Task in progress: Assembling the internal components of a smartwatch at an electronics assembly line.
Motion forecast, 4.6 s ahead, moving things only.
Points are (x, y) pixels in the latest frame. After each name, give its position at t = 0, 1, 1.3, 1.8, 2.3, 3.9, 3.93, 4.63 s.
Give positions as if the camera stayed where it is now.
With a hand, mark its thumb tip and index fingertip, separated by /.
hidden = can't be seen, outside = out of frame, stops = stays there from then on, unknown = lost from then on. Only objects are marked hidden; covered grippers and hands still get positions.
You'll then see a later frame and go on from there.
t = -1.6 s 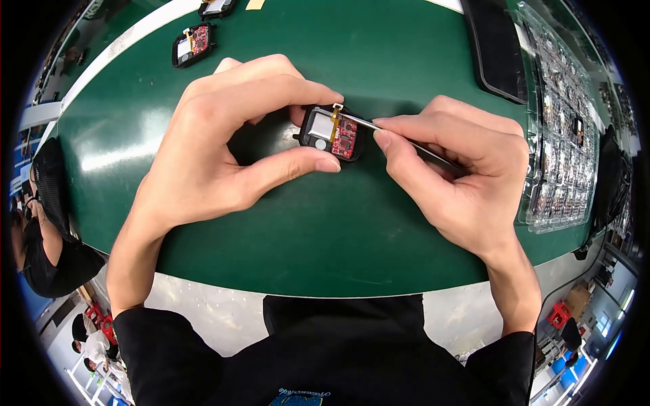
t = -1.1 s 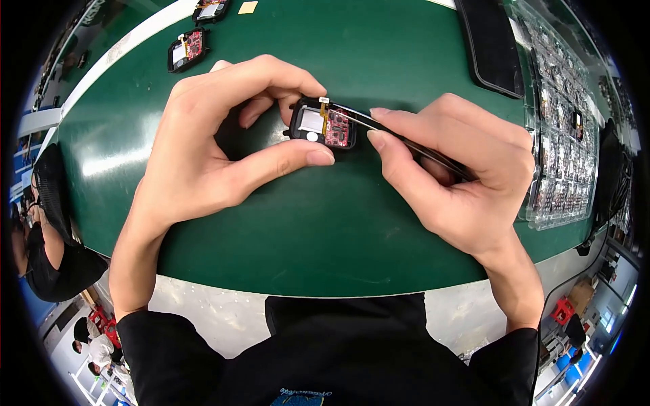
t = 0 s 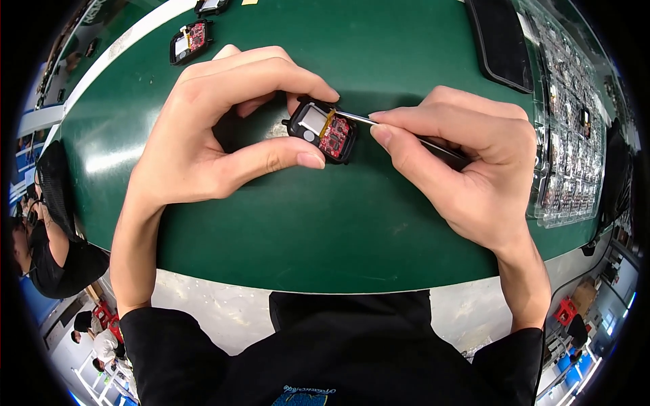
metal tweezers: (401, 134) (409, 125) (381, 121) (494, 111) (593, 100) (447, 116) (447, 122) (428, 140)
open black smartwatch case with red board: (323, 132) (323, 126) (332, 128) (478, 126) (587, 95) hidden hidden hidden
open black smartwatch case with red board: hidden hidden outside outside outside (361, 118) (363, 120) (350, 127)
left hand: (310, 178)/(315, 98) (309, 163)/(328, 96) (317, 166)/(335, 94) outside outside (332, 155)/(357, 89) (334, 158)/(358, 92) (331, 164)/(353, 93)
right hand: (387, 135)/(382, 121) (397, 129)/(395, 120) (364, 146)/(370, 108) (454, 148)/(493, 97) (584, 90)/(587, 98) (436, 121)/(425, 97) (435, 126)/(426, 104) (423, 138)/(416, 121)

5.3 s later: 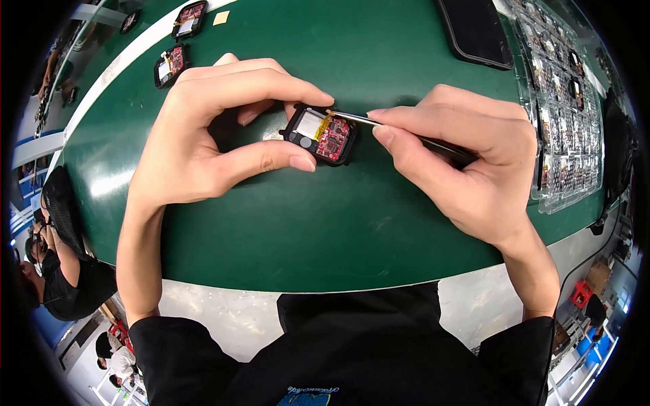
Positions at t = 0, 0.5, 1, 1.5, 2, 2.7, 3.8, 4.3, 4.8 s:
metal tweezers: (404, 132) (402, 137) (405, 139) (381, 126) (367, 119) (582, 46) (417, 130) (420, 129) (395, 117)
open black smartwatch case with red board: (321, 134) (323, 137) (323, 136) (341, 129) (350, 126) (570, 42) stops
open black smartwatch case with red board: (189, 19) (189, 19) (189, 19) (189, 19) (189, 19) (269, 28) (345, 122) (342, 121) (342, 118)
left hand: (301, 183)/(314, 101) (310, 185)/(317, 109) (305, 176)/(324, 107) (307, 163)/(346, 88) (279, 129)/(306, 58) (273, 45)/(289, 5) (330, 162)/(343, 95) (328, 163)/(340, 86) (325, 161)/(335, 91)
right hand: (392, 137)/(377, 117) (389, 138)/(378, 124) (398, 136)/(385, 122) (351, 164)/(359, 104) (349, 154)/(360, 100) (572, 35)/(575, 46) (403, 129)/(399, 120) (407, 126)/(399, 103) (400, 124)/(389, 102)

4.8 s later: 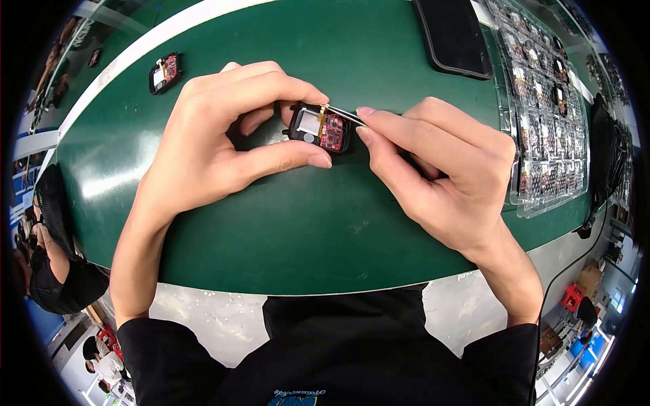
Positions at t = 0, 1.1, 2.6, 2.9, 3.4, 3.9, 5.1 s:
metal tweezers: (371, 127) (387, 146) (377, 132) (360, 130) (561, 79) (598, 89) (407, 135)
open black smartwatch case with red board: (321, 128) (310, 142) (318, 137) (332, 143) (551, 69) (570, 75) (570, 75)
open black smartwatch case with red board: outside outside outside outside outside (323, 57) (332, 132)
left hand: (305, 169)/(315, 102) (303, 191)/(311, 116) (301, 172)/(324, 102) (288, 167)/(330, 96) outside (322, 80)/(362, 25) (317, 169)/(331, 107)
right hand: (377, 133)/(365, 113) (377, 147)/(365, 135) (354, 149)/(359, 117) (339, 169)/(350, 119) (547, 86)/(560, 77) (588, 76)/(584, 82) (395, 136)/(386, 122)

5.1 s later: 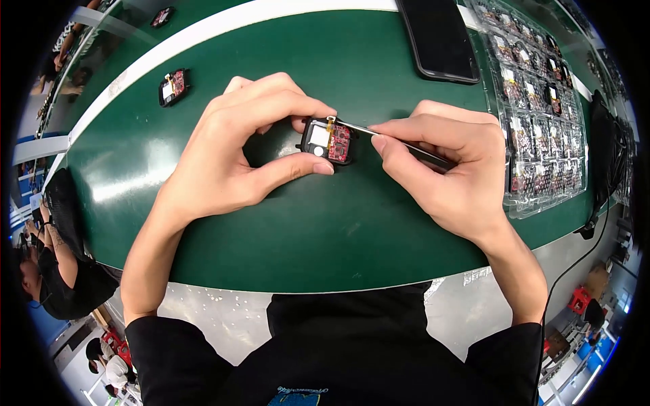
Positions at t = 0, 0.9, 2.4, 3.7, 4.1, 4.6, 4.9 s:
metal tweezers: (396, 142) (391, 140) (388, 146) (529, 63) (546, 41) (469, 85) (387, 125)
open black smartwatch case with red board: (328, 141) (327, 133) (319, 147) (511, 57) (539, 41) stops
open black smartwatch case with red board: (162, 16) hidden hidden outside outside (324, 147) (313, 143)
left hand: (314, 175)/(326, 119) (308, 167)/(321, 110) (304, 182)/(317, 125) (254, 6)/outside outside (298, 175)/(330, 88) (298, 170)/(305, 106)
right hand: (385, 143)/(376, 130) (385, 141)/(373, 118) (376, 148)/(365, 134) (492, 78)/(510, 57) (535, 38)/(542, 45) (470, 86)/(446, 55) (374, 129)/(361, 111)

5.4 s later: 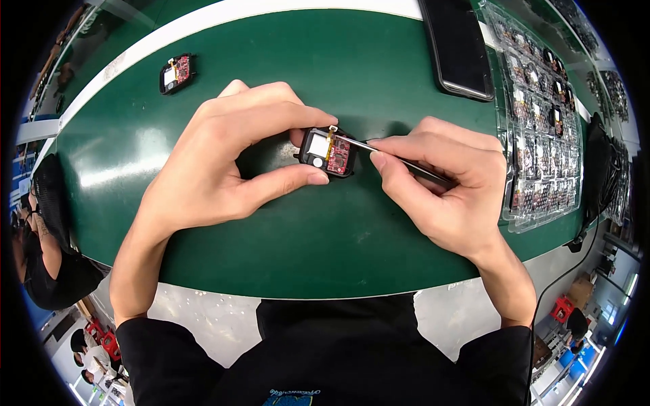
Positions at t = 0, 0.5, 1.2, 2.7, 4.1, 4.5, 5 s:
metal tweezers: (394, 158) (400, 156) (391, 158) (390, 132) (599, 143) (406, 110) (382, 110)
open black smartwatch case with red board: (328, 152) (324, 148) (322, 149) (326, 144) (575, 130) stops
open black smartwatch case with red board: (177, 73) (177, 73) (177, 73) (177, 73) (303, 122) (303, 123) (307, 135)
left hand: (304, 184)/(328, 124) (306, 184)/(323, 118) (298, 194)/(320, 124) (301, 185)/(327, 132) (275, 141)/(304, 75) (293, 155)/(318, 75) (283, 168)/(303, 104)
right hand: (385, 160)/(381, 149) (387, 156)/(380, 137) (382, 158)/(373, 140) (383, 143)/(379, 124) (585, 121)/(585, 123) (393, 115)/(384, 85) (369, 116)/(364, 95)

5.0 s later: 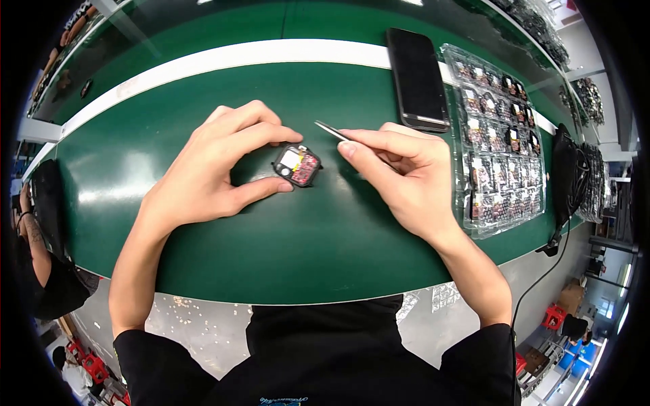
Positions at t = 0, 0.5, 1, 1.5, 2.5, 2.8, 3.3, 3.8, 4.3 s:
metal tweezers: (355, 145) (359, 163) (353, 172) (352, 173) stops
left hand: (276, 193)/(294, 141) (291, 199)/(303, 149) (283, 199)/(302, 150) (282, 196)/(299, 146) (280, 204)/(296, 155) (277, 201)/(294, 154) (276, 201)/(294, 156) (273, 197)/(291, 154) (270, 197)/(288, 154)
right hand: (346, 150)/(341, 133) (350, 166)/(346, 155) (346, 172)/(342, 165) (345, 172)/(337, 154) (343, 177)/(335, 167) stops

